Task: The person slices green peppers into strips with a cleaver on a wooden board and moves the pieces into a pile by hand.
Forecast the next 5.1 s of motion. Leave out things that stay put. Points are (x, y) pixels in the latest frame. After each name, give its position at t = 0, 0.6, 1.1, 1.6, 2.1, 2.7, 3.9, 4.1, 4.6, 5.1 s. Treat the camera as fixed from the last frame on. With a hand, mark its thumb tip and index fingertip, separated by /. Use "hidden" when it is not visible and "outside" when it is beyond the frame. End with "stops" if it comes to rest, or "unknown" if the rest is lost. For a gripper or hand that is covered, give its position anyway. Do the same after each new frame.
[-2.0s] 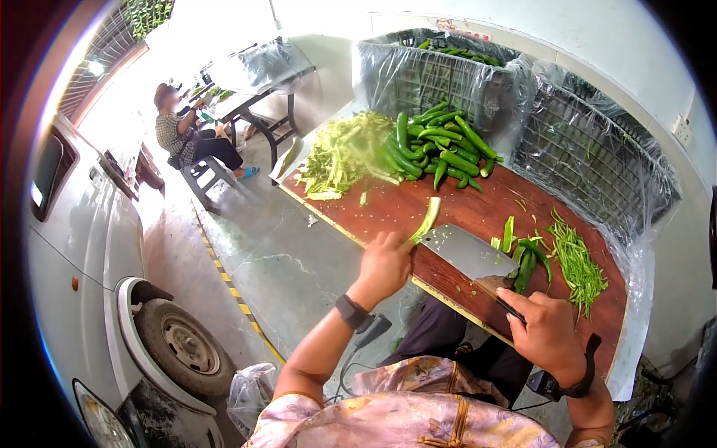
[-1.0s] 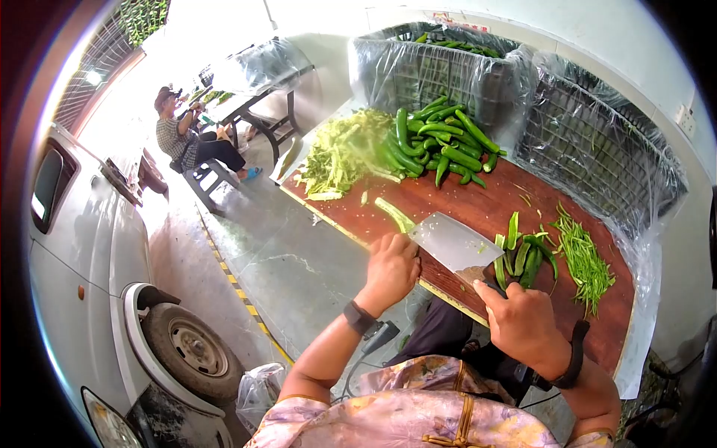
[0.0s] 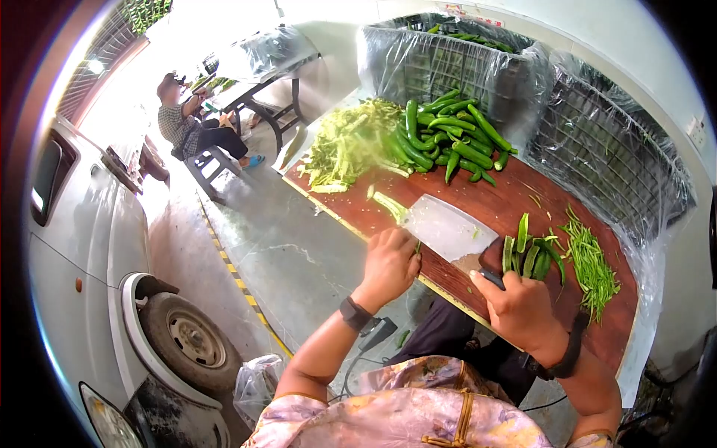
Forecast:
steel cleaver with black handle: (456, 235) (412, 204) (441, 216) (444, 191) (590, 234) (587, 253) (539, 281) (533, 286) (554, 276) (541, 273)
long curved green pepper half: (400, 216) (409, 229) (403, 218) (404, 213) (515, 276) (554, 237) stops
pale strip of pepper pith: (383, 200) (362, 200) (359, 193) stops
short green pepper half: hidden hidden hidden hidden hidden hidden (465, 235) (456, 243) (491, 238) (489, 236)
left hand: (417, 254)/(416, 245) (416, 256)/(418, 238) (416, 254)/(418, 236) (419, 253)/(414, 240) (464, 225)/(462, 222) (529, 276)/(550, 249) (446, 235)/(457, 218) (443, 249)/(448, 234) (492, 250)/(491, 230) (491, 247)/(491, 226)
right hand: (492, 295)/(476, 273) (442, 251)/(427, 228) (485, 267)/(470, 241) (484, 236)/(475, 206) (600, 294)/(607, 266) (592, 325)/(599, 300) (560, 331)/(552, 324) (556, 340)/(547, 331) (563, 358)/(575, 331) (556, 350)/(570, 320)

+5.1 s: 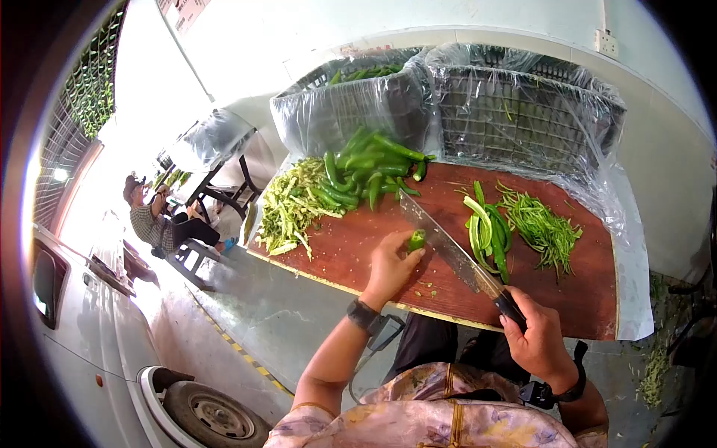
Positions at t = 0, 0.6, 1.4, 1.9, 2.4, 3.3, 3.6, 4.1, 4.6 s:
steel cleaver with black handle: (455, 253) (436, 244) (432, 248) (464, 250) (468, 280) (442, 285) (432, 272) (425, 244) (419, 247)
short green pepper half: (416, 241) (412, 242) (407, 241) (421, 252) (427, 267) (427, 271) hidden hidden hidden
short green pepper half: hidden hidden hidden hidden hidden hidden (430, 266) (423, 258) (398, 243)
left hand: (420, 250)/(414, 231) (416, 250)/(412, 236) (411, 250)/(406, 239) (412, 259)/(410, 247) (423, 286)/(422, 256) (426, 288)/(422, 256) (423, 284)/(422, 255) (410, 268)/(413, 250) (390, 248)/(390, 228)
right hand: (504, 316)/(505, 283) (485, 301)/(486, 272) (479, 300)/(481, 270) (508, 309)/(505, 289) (497, 327)/(490, 322) (463, 326)/(461, 329) (447, 314)/(446, 319) (422, 288)/(425, 288) (422, 281)/(420, 284)

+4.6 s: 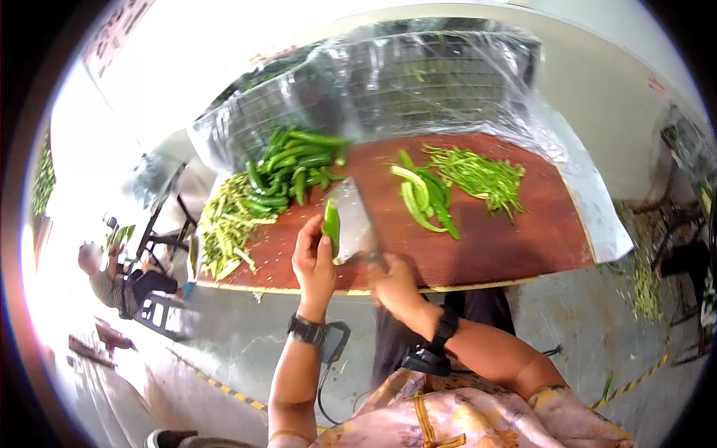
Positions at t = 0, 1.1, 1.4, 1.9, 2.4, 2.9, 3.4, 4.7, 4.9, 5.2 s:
steel cleaver with black handle: (355, 227) (391, 254) (376, 250) (398, 258) (376, 242) (386, 223) (350, 232) (387, 269) (369, 253) (333, 225)
short green pepper half: hidden (350, 257) (351, 260) (352, 238) (338, 235) (344, 239) hidden (336, 254) stops
short green pepper half: (332, 227) (281, 239) stops
left hand: (324, 235)/(319, 215) (357, 271)/(352, 265) (362, 274)/(354, 266) (379, 271)/(369, 267) (375, 262)/(366, 259) (369, 264)/(361, 252) (370, 262)/(365, 261) (359, 284)/(353, 274) (360, 283)/(354, 272) (361, 286)/(352, 267)
right hand: (368, 261)/(367, 265) (454, 297)/(432, 277) (435, 285)/(415, 270) (465, 305)/(440, 287) (434, 283)/(409, 265) (451, 255)/(426, 238) (407, 263)/(384, 252) (462, 302)/(434, 288) (435, 290)/(406, 276) (392, 252)/(369, 234)

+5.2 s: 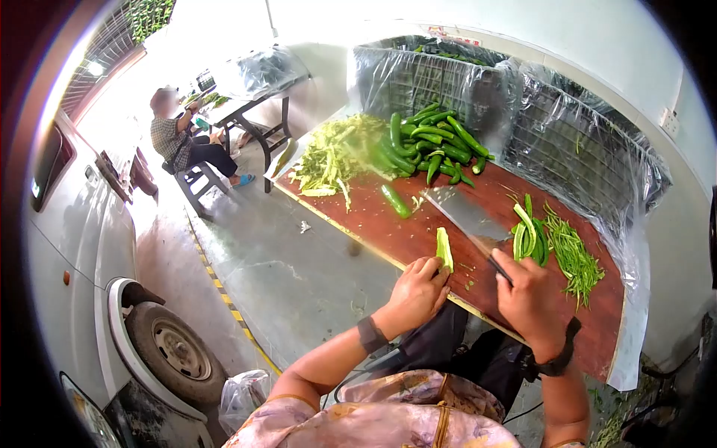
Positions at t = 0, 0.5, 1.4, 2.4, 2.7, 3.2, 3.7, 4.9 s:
steel cleaver with black handle: (470, 224) (495, 271) (478, 263) (465, 258) (456, 253) (448, 243) (446, 242) (466, 253)
short green pepper half: (444, 249) (497, 235) stops
short green pepper half: (395, 202) (393, 197) (414, 224) (412, 229) (409, 228) (409, 234) (407, 230) (394, 193)
left hand: (447, 286)/(450, 266) (413, 221)/(418, 208) (400, 212)/(402, 205) (398, 225)/(405, 213) (396, 225)/(404, 210) (395, 224)/(405, 199) (359, 184)/(362, 162) (383, 204)/(385, 191)
right hand: (501, 277)/(496, 251) (524, 326)/(522, 301) (516, 323)/(507, 303) (503, 320)/(488, 298) (489, 315)/(476, 293) (477, 298)/(465, 276) (474, 299)/(463, 276) (499, 302)/(494, 277)

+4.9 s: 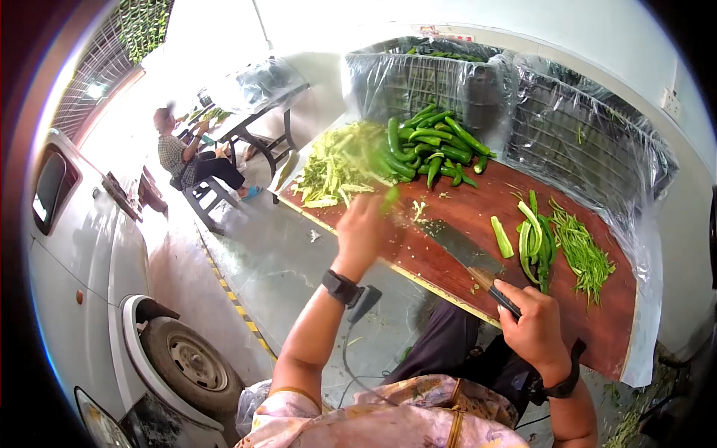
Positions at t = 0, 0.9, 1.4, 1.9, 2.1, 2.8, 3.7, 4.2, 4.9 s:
steel cleaver with black handle: (467, 258) (457, 260) (439, 249) (433, 247) (428, 247) (412, 241) (484, 229) (525, 243) (516, 257)
short green pepper half: (390, 202) (395, 232) (389, 228) (382, 229) (382, 229) (376, 223) (379, 216) (523, 219) (523, 219)
left hand: (382, 212)/(383, 199) (383, 238)/(388, 230) (394, 246)/(394, 243) (392, 250)/(388, 240) (391, 250)/(389, 245) (389, 250)/(389, 247) (371, 222)/(368, 220) (417, 234)/(427, 218) (387, 172)/(391, 163)
right hand: (502, 306)/(497, 281) (496, 316)/(486, 291) (469, 309)/(458, 286) (466, 309)/(453, 282) (454, 308)/(441, 284) (441, 300)/(430, 275) (519, 282)/(519, 257) (559, 315)/(561, 290) (544, 309)/(541, 295)

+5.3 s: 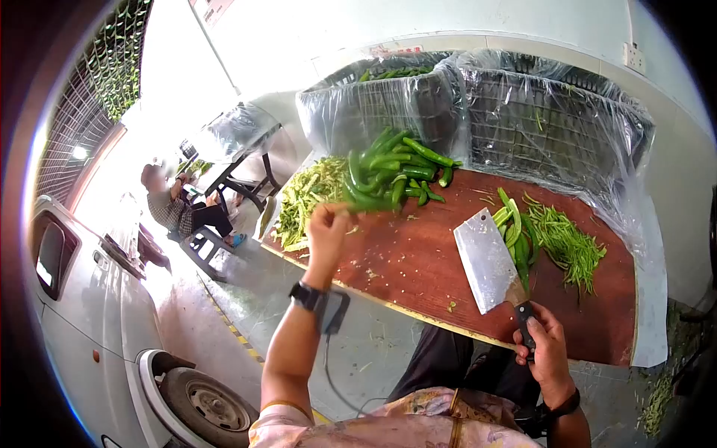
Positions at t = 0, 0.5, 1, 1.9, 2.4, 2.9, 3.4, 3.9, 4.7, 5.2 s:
steel cleaver with black handle: (492, 269) (474, 295) (466, 303) (461, 305) (459, 300) (457, 296) (446, 297) (437, 283) (416, 275) (414, 277)
slender green pepper: (361, 206) (407, 283) (405, 280) (409, 275) (410, 273) (409, 269) (408, 269) (405, 265) (408, 258) (410, 256)
left hand: (347, 211)/(347, 209) (393, 276)/(398, 252) (412, 285)/(414, 272) (416, 284)/(425, 264) (419, 281)/(425, 261) (422, 277)/(424, 257) (422, 279)/(424, 256) (394, 278)/(397, 253) (397, 275)/(397, 248) unknown
right hand: (529, 315)/(524, 301) (506, 346)/(498, 339) (497, 352)/(492, 352) (488, 356)/(476, 357) (482, 349)/(472, 352) (478, 346)/(468, 347) (462, 348)/(456, 351) (449, 333)/(444, 338) (421, 319)/(412, 328) (493, 440)/(499, 431)

